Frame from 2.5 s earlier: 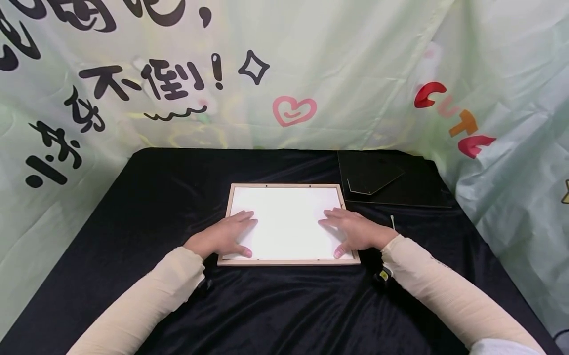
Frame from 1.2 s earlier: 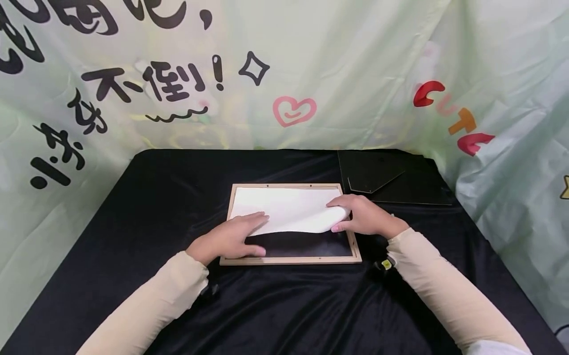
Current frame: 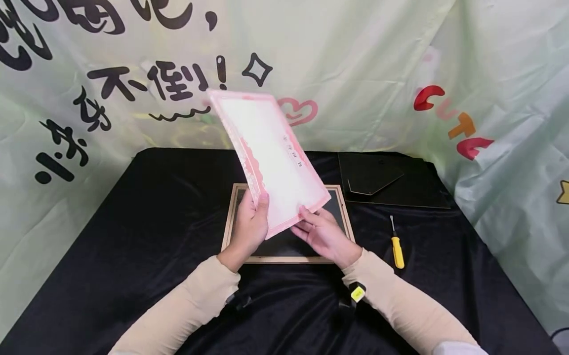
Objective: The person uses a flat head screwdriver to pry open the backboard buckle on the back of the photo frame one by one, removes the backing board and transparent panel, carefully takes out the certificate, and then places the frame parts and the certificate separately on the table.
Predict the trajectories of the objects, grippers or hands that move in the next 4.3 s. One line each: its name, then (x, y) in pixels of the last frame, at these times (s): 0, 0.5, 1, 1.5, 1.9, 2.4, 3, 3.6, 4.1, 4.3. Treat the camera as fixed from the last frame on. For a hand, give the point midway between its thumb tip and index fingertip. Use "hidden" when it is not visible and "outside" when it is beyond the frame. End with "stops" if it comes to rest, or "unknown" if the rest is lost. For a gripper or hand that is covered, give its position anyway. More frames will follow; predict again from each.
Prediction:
pink-bordered certificate: (269, 160) (272, 196) (287, 201) (288, 206) (289, 218) (288, 186) (290, 168) (290, 159) (288, 165) (288, 165)
wooden photo frame: (288, 223) (288, 223) (288, 223) (287, 228) (287, 234) stops
transparent panel: (288, 240) (288, 240) (288, 240) (284, 248) (284, 256) (288, 237) stops
left hand: (270, 187) (237, 182) (238, 203) (240, 210) (236, 218) (238, 203) (244, 179) (244, 175) (245, 182) (244, 184)
right hand: (305, 205) (329, 206) (346, 204) (346, 209) (347, 212) (346, 189) (344, 169) (339, 165) (337, 177) (337, 179)

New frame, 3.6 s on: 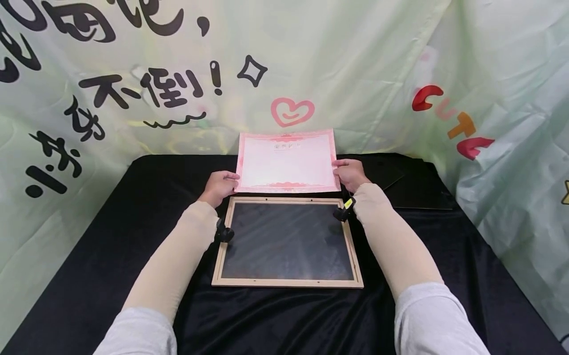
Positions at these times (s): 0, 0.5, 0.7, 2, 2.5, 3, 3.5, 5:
pink-bordered certificate: (287, 163) (286, 169) (286, 170) (286, 178) stops
left hand: (242, 180) (242, 187) (242, 189) (234, 181) (225, 202) (223, 226) (234, 230) (236, 222)
right hand: (338, 168) (336, 180) (336, 182) (342, 164) (357, 183) (357, 218) (352, 220) (352, 214)

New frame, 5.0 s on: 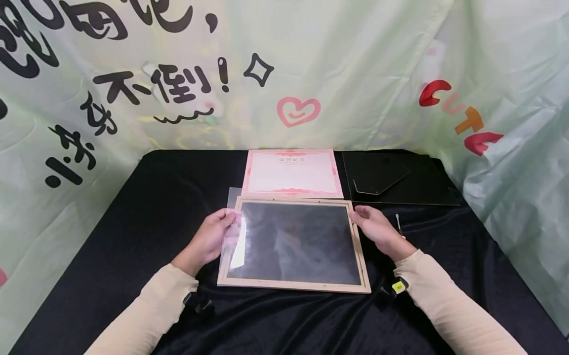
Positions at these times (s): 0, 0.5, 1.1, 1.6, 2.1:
transparent panel: (288, 239) (271, 217) (230, 196) (203, 182) (186, 170)
left hand: (242, 216) (219, 199) (180, 198) (156, 190) (131, 178)
right hand: (357, 210) (336, 211) (288, 193) (261, 181) (239, 174)

